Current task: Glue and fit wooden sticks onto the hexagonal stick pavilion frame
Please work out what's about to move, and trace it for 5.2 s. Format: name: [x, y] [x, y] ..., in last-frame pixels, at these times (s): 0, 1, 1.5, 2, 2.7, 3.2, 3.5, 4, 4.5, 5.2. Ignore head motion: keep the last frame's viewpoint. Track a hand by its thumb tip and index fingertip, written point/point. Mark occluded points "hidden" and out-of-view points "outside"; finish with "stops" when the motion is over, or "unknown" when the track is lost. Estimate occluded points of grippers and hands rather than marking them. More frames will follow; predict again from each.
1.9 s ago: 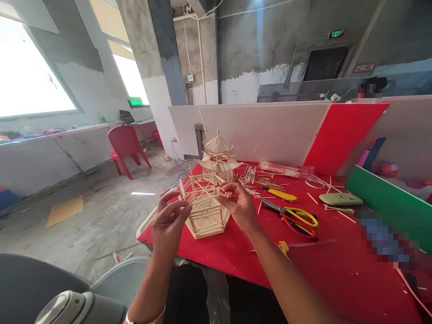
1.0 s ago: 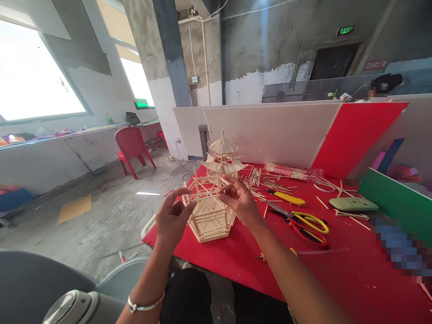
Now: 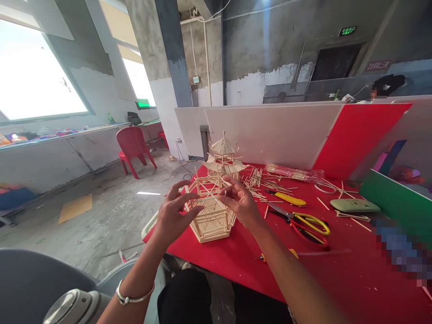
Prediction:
left hand: [200, 206]/[200, 200] [200, 200]/[198, 202] [199, 200]/[199, 203] [199, 200]/[199, 202] [198, 200]/[198, 203] [198, 200]/[197, 203] [200, 201]/[199, 203] [203, 201]/[204, 202] [205, 201]/[207, 199] [201, 196]/[205, 198]
right hand: [219, 197]/[222, 178] [218, 197]/[221, 179] [218, 197]/[220, 179] [218, 197]/[221, 181] [219, 197]/[220, 181] [219, 198]/[220, 182] [219, 197]/[220, 182] [219, 197]/[220, 181] [225, 200]/[227, 181] [245, 204]/[240, 213]

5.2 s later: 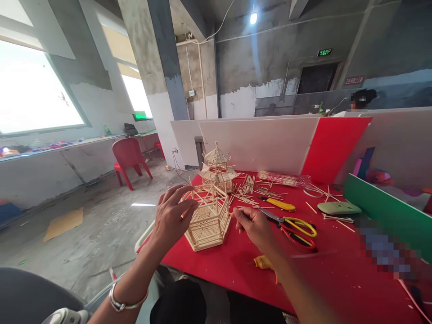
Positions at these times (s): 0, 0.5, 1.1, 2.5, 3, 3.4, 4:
yellow hot glue gun: [266, 264] [266, 264] [266, 264] [266, 264] [266, 264] [266, 264] [287, 277]
short wooden stick: [205, 203] [203, 204] [212, 205] [230, 236] [229, 236] [229, 238] [227, 250]
yellow-handled scissors: [290, 222] [290, 222] [290, 222] [287, 222] [291, 217] [310, 233] [310, 233]
left hand: [193, 204]/[197, 206] [197, 204]/[196, 208] [206, 209]/[209, 207] [231, 233]/[228, 228] [232, 231]/[227, 227] [232, 234]/[228, 229] [230, 242]/[227, 235]
right hand: [234, 210]/[230, 219] [240, 218]/[237, 226] [271, 236]/[267, 235] [299, 230]/[290, 223] [289, 225]/[288, 212] [290, 222]/[287, 208] [283, 279]/[283, 280]

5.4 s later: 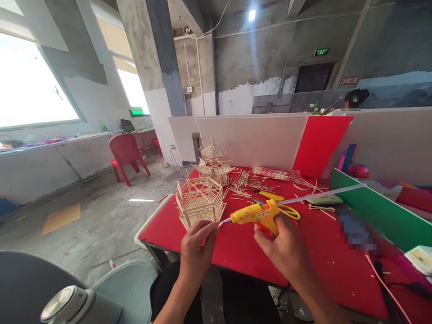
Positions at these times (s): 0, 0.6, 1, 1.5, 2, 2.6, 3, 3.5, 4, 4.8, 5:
yellow hot glue gun: [262, 216] [262, 217] [262, 217] [264, 216] [269, 222] [265, 221] [265, 222] [264, 222] [264, 223] [270, 247] [276, 241]
short wooden stick: [219, 224] [220, 225] [220, 225] [218, 226] [217, 224] [216, 223] [216, 223] [216, 224] [216, 224] [206, 200] [206, 196]
left hand: [216, 229]/[224, 225] [215, 230]/[223, 226] [215, 230]/[224, 226] [221, 229]/[221, 226] [210, 224]/[207, 221] [211, 224]/[207, 221] [211, 225]/[207, 221] [210, 225]/[206, 222] [210, 226]/[207, 223] [204, 202]/[206, 203] [201, 198]/[204, 200]
right hand: [259, 225]/[264, 222] [262, 226]/[265, 224] [261, 227]/[265, 224] [261, 226]/[266, 226] [261, 231]/[268, 229] [262, 230]/[267, 230] [262, 231]/[267, 232] [262, 233]/[267, 235] [260, 233]/[267, 234] [256, 241]/[255, 240] [233, 215]/[234, 206]

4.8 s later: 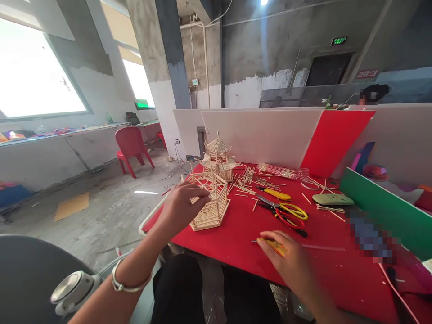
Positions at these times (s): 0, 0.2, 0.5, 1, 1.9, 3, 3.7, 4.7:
yellow hot glue gun: [275, 247] [280, 239] stops
short wooden stick: [211, 195] [211, 192] [214, 192] [212, 192] [212, 191] [211, 190] [210, 186] [208, 187]
right hand: [262, 240]/[260, 238] [238, 212]/[239, 203] [225, 198]/[226, 186] [218, 196]/[221, 182] [217, 195]/[219, 182] [215, 193]/[217, 181] [206, 188]/[209, 174] [207, 187]/[209, 175]

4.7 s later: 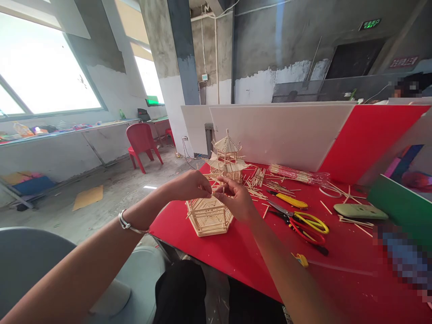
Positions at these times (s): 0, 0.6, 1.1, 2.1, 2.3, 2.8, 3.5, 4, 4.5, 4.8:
hexagonal stick pavilion frame: [209, 209] [209, 209] [209, 209] [209, 209] [209, 209] [209, 209] [209, 209] [209, 209] [205, 206] [206, 201]
left hand: [210, 196]/[211, 198] [210, 197]/[211, 198] [210, 196]/[209, 198] [210, 195]/[209, 197] [209, 198]/[208, 197] [209, 195]/[207, 199] [207, 177]/[206, 180] [180, 214]/[181, 216] [179, 220]/[179, 219] [210, 203]/[213, 204]
right hand: [213, 192]/[216, 178] [215, 197]/[218, 179] [216, 193]/[219, 178] [216, 194]/[219, 179] [216, 194]/[220, 178] [216, 193]/[219, 177] [217, 195]/[221, 177] [209, 221]/[204, 218] [224, 207]/[228, 203] [222, 198]/[226, 192]

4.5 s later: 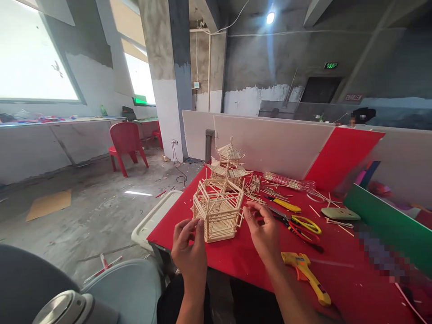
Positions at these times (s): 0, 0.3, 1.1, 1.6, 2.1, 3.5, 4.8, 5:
hexagonal stick pavilion frame: [218, 210] [218, 204] [222, 204] [222, 203] [223, 203] [225, 202] [231, 204] [233, 209]
left hand: [203, 222]/[202, 221] [235, 205]/[232, 206] [241, 190]/[236, 204] [240, 191]/[235, 205] [240, 191]/[236, 206] [238, 191]/[235, 204] [243, 208]/[238, 213] [249, 222]/[245, 229]
right hand: [246, 208]/[246, 205] [242, 200]/[242, 195] [240, 197]/[235, 195] [240, 197]/[235, 196] [240, 197]/[235, 195] [241, 196]/[235, 197] [312, 268]/[307, 259] [309, 276]/[304, 265]

